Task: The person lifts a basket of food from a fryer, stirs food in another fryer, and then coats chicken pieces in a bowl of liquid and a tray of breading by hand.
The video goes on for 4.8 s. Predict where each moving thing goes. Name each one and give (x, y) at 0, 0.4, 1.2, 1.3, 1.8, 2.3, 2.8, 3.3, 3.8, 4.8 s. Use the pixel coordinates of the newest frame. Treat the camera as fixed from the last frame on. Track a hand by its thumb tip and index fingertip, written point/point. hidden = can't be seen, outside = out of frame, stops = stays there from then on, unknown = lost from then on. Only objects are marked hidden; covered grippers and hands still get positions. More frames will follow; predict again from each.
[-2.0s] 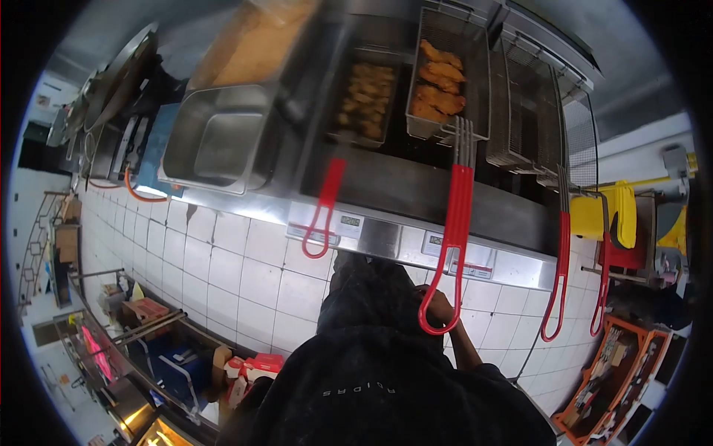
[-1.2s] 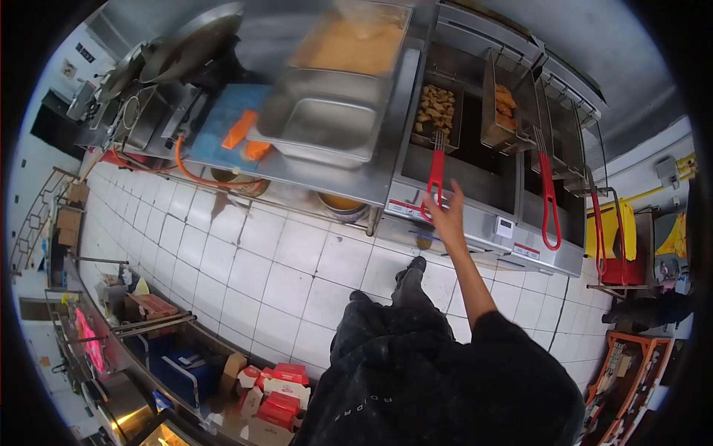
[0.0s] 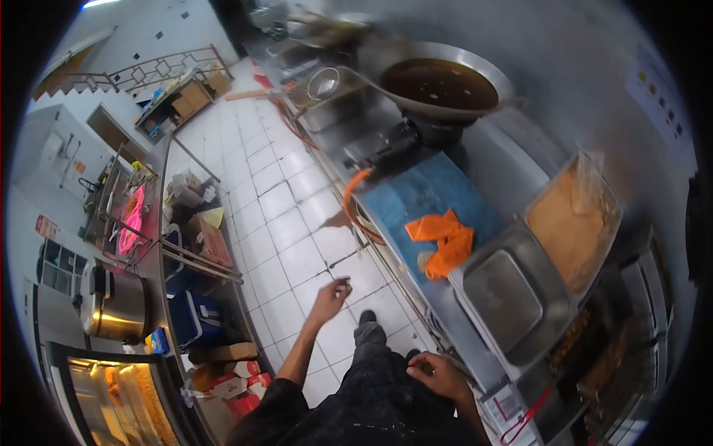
slotted metal spatula with wooden handle: hidden (308, 106) (392, 112) (493, 179) (588, 364) (578, 355) (576, 352) (584, 351) (587, 352) (583, 362)
left hand: (349, 288)/(346, 279) (308, 121)/(302, 108) (400, 139)/(391, 131) (480, 225)/(470, 211) (524, 371)/(534, 356) (511, 368)/(516, 353) (513, 363)/(517, 349) stops
right hand: (411, 371)/(414, 365) (376, 251)/(380, 250) (466, 229)/(473, 207) (509, 254)/(523, 234) (581, 375)/(590, 367) (576, 367)/(579, 359) (573, 365)/(576, 356) (582, 368)/(586, 359) (584, 368)/(586, 360) (578, 382)/(580, 374)

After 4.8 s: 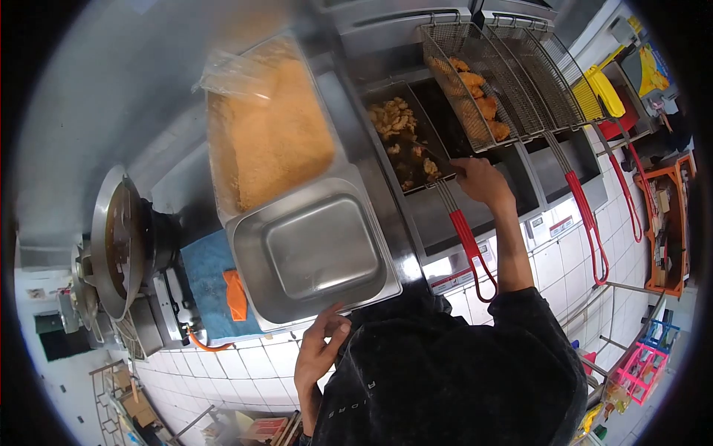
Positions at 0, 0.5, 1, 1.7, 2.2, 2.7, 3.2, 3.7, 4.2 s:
slotted metal spatula with wooden handle: (439, 158) (437, 156) (423, 147) (427, 147) (432, 158) (424, 158) (440, 187) (218, 250) (132, 379)
left hand: (346, 326)/(341, 305) (350, 327)/(343, 306) (342, 329)/(335, 308) (350, 337)/(343, 314) (357, 342)/(353, 318) (374, 346)/(372, 322) (373, 353)/(374, 330) (283, 404)/(280, 385) outside/(232, 441)
right hand: (463, 175)/(456, 164) (458, 165)/(454, 158) (435, 156)/(439, 146) (442, 157)/(433, 147) (447, 168)/(444, 158) (431, 174)/(432, 171) (438, 206)/(440, 195) (265, 319)/(263, 277) (139, 380)/(138, 376)

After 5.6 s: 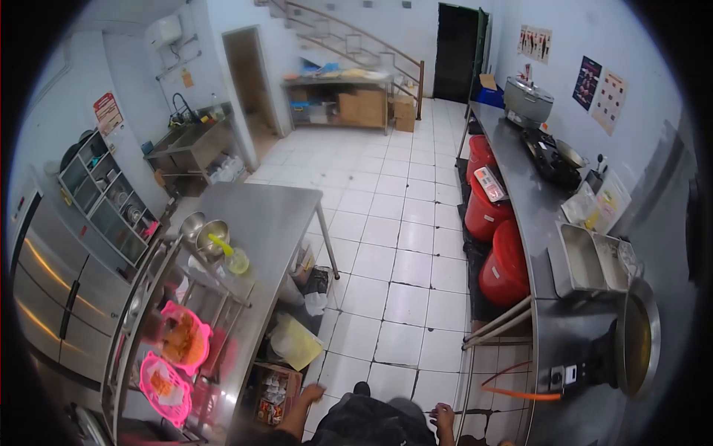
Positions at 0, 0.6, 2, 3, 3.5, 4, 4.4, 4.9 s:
left hand: (325, 393)/(322, 390) (370, 232)/(368, 237) (325, 100)/(325, 103) (322, 69)/(322, 71) (324, 65)/(324, 65) (321, 63)/(322, 64) (303, 71)/(303, 71) (305, 73)/(304, 74)
right hand: (437, 409)/(438, 407) (449, 275)/(450, 276) (349, 91)/(349, 93) (332, 74)/(332, 74) (326, 65)/(328, 67) (326, 62)/(330, 63) (326, 70)/(330, 69) (325, 72)/(329, 70)

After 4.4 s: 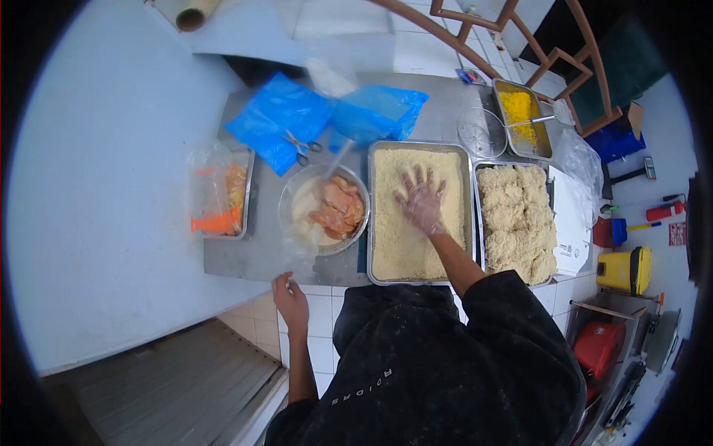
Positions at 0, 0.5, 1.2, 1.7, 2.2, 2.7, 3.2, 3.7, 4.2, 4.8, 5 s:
left hand: (292, 281)/(292, 274) (304, 265)/(298, 264) (336, 250)/(325, 235) (340, 251)/(330, 230) (343, 239)/(334, 223) (335, 226)/(329, 207) (316, 216)/(307, 206) (326, 215)/(317, 218) (313, 228)/(308, 225) (312, 228)/(305, 231) (312, 228)/(307, 231)
right hand: (398, 194)/(408, 170) (402, 225)/(413, 196) (345, 257)/(349, 244) (349, 269)/(344, 257) (352, 263)/(345, 249) (346, 274)/(339, 262) (357, 267)/(354, 253) (429, 203)/(444, 183) (434, 208)/(449, 185) (427, 205)/(443, 181) (421, 209)/(437, 184)

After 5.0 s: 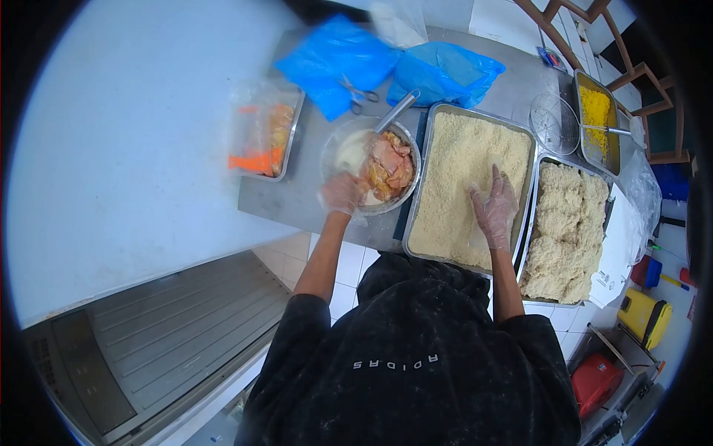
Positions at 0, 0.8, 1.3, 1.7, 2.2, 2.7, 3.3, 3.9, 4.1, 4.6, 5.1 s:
raw chicken piece: (365, 193) (360, 193) (361, 194) (360, 195) (351, 190) (365, 194) (351, 193) (360, 191) (358, 192) (371, 178) (415, 200)
left hand: (353, 184)/(348, 185) (350, 189)/(349, 189) (349, 185)/(349, 183) (344, 188)/(343, 187) (336, 185)/(326, 184) (369, 192)/(360, 191) (337, 190)/(331, 183) (344, 189)/(339, 185) (339, 197)/(331, 184) (347, 176)/(343, 158) (414, 217)/(410, 193)
right hand: (474, 190)/(498, 167) (477, 195)/(501, 173) (483, 198)/(506, 176) (484, 195)/(509, 175) (490, 196)/(515, 176) (471, 197)/(495, 171) (451, 205)/(473, 175) (475, 189)/(487, 164) (458, 203)/(474, 174) (493, 198)/(526, 177) (544, 201)/(563, 179)

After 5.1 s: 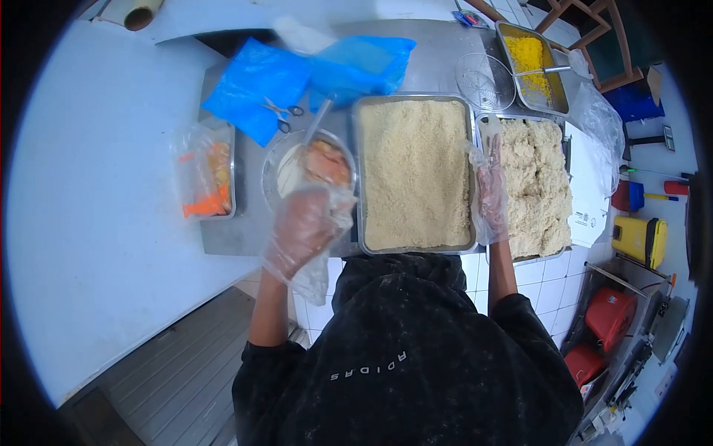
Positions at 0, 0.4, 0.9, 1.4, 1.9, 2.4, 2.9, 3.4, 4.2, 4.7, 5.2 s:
raw chicken piece: (340, 205) (419, 174) hidden hidden hidden hidden hidden hidden hidden hidden hidden
left hand: (344, 221)/(334, 199) (399, 166)/(397, 159) (298, 199)/(291, 191) (300, 202)/(291, 192) stops
right hand: (480, 164)/(499, 135) (447, 136)/(455, 115) (434, 125)/(433, 121) (433, 149)/(445, 153) (453, 181)/(450, 178) (405, 151)/(417, 135) (415, 149)/(425, 129) (388, 139)/(397, 113) (398, 134)/(405, 137) (408, 135)/(417, 120) (407, 141)/(418, 124)

